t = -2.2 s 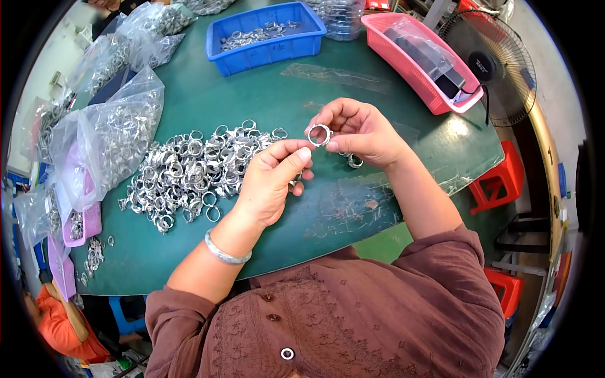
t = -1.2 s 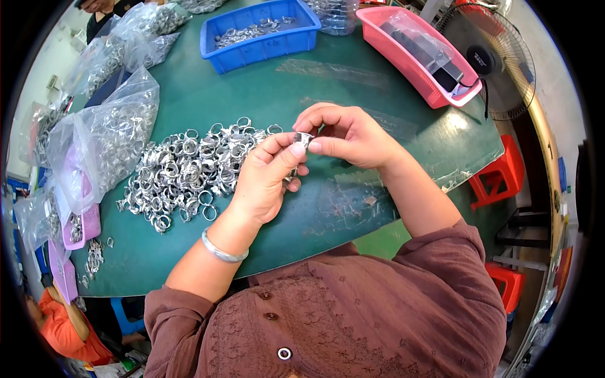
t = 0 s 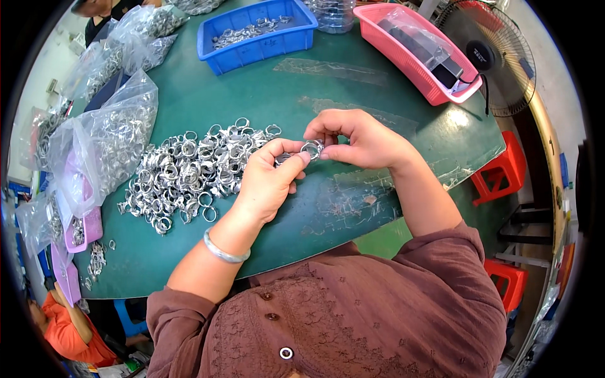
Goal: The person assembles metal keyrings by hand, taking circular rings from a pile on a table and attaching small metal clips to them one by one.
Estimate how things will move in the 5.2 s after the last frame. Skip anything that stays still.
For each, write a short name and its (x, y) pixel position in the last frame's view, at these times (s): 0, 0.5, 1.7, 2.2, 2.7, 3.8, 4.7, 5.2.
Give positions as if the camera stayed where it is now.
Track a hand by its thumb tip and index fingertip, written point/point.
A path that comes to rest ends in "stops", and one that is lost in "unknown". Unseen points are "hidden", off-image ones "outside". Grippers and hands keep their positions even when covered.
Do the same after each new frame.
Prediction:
silver metal ring: (311, 150) (314, 162) (317, 143) (289, 128) (287, 121) (298, 138) (289, 127) (287, 131)
handful of silver rings: (284, 160) (285, 164) (289, 164) (279, 185) (262, 180) (260, 173) (278, 183) (286, 188)
left hand: (307, 154)/(306, 148) (308, 165)/(304, 157) (311, 160)/(310, 148) (294, 159)/(296, 157) (269, 151)/(278, 148) (251, 144)/(259, 142) (295, 184)/(293, 174) (296, 170)/(282, 158)
right hand: (323, 157)/(313, 139) (328, 167)/(315, 152) (346, 150)/(334, 135) (310, 112)/(309, 106) (298, 131)/(287, 113) (302, 151)/(274, 128) (299, 128)/(293, 118) (301, 141)/(299, 138)

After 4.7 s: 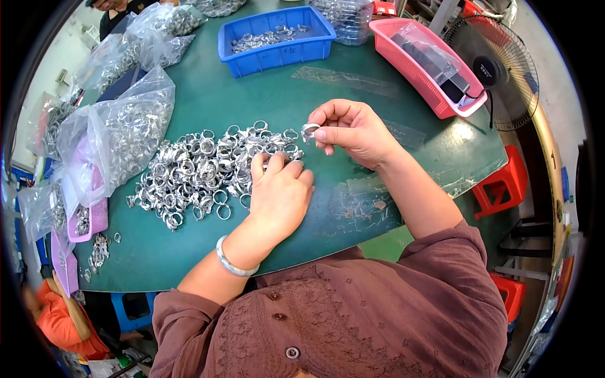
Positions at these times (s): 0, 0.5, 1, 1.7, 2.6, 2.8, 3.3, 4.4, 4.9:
silver metal ring: (309, 131) (306, 135) (301, 149) (374, 146) (333, 153) (329, 121) (324, 128) (313, 144) (307, 143)
silver metal ring: (373, 163) (373, 163) (373, 163) (373, 163) hidden hidden (329, 134) hidden hidden
silver metal ring: hidden hidden hidden hidden (321, 153) (300, 148) (295, 152) (301, 144) (296, 141)
left hand: (309, 187)/(307, 178) (312, 173)/(299, 161) (303, 162)/(294, 146) (296, 176)/(291, 161) (321, 153)/(331, 157) (313, 159)/(309, 136) (307, 165)/(298, 141) (298, 145)/(301, 153) (292, 145)/(295, 148)
right hand: (318, 133)/(313, 124) (319, 146)/(317, 143) (312, 158)/(303, 127) (376, 159)/(362, 127) (334, 163)/(325, 142) (322, 135)/(316, 118) (333, 111)/(312, 116) (314, 157)/(301, 119) (310, 152)/(303, 123)

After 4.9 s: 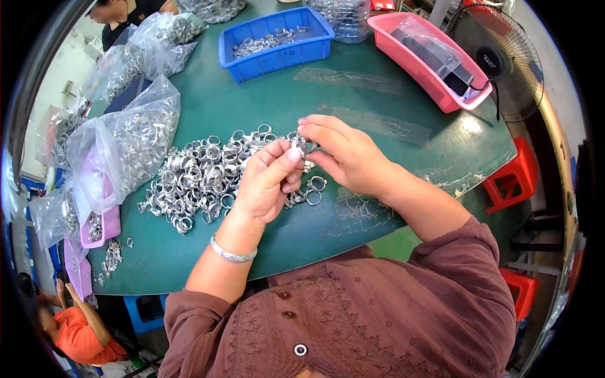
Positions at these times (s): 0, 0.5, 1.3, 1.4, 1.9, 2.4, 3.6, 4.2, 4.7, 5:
silver metal ring: (297, 144) (296, 147) (299, 148) (298, 148) (298, 151) (300, 153) (299, 154) (291, 156) stops
left hand: (293, 148)/(297, 151) (293, 151)/(299, 153) (302, 156)/(302, 139) (301, 156)/(302, 139) (301, 152)/(302, 149) (295, 150)/(299, 152) (291, 147)/(296, 152) (274, 141)/(300, 151) stops
right hand: (313, 153)/(303, 126) (315, 158)/(307, 136) (314, 157)/(311, 128) (315, 155)/(309, 130) (314, 160)/(310, 138) (312, 159)/(310, 141) (307, 159)/(306, 143) (312, 160)/(295, 137) (312, 163)/(301, 141) (312, 163)/(303, 143)

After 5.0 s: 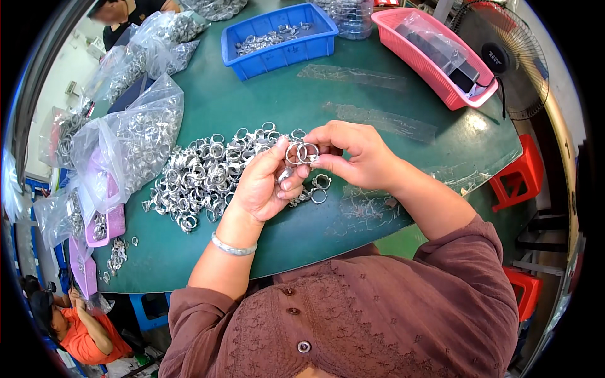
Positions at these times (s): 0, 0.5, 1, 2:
silver metal ring: (308, 153) (308, 156) (310, 153) (353, 120)
silver metal ring: (284, 175) (285, 174) (280, 176) (270, 180)
left hand: (277, 136)/(307, 151) (279, 138)/(303, 152) (294, 151)/(305, 138) (263, 176)/(278, 156)
right hand: (317, 161)/(308, 142) (319, 166)/(308, 145) (319, 151)/(315, 139) (356, 126)/(346, 111)

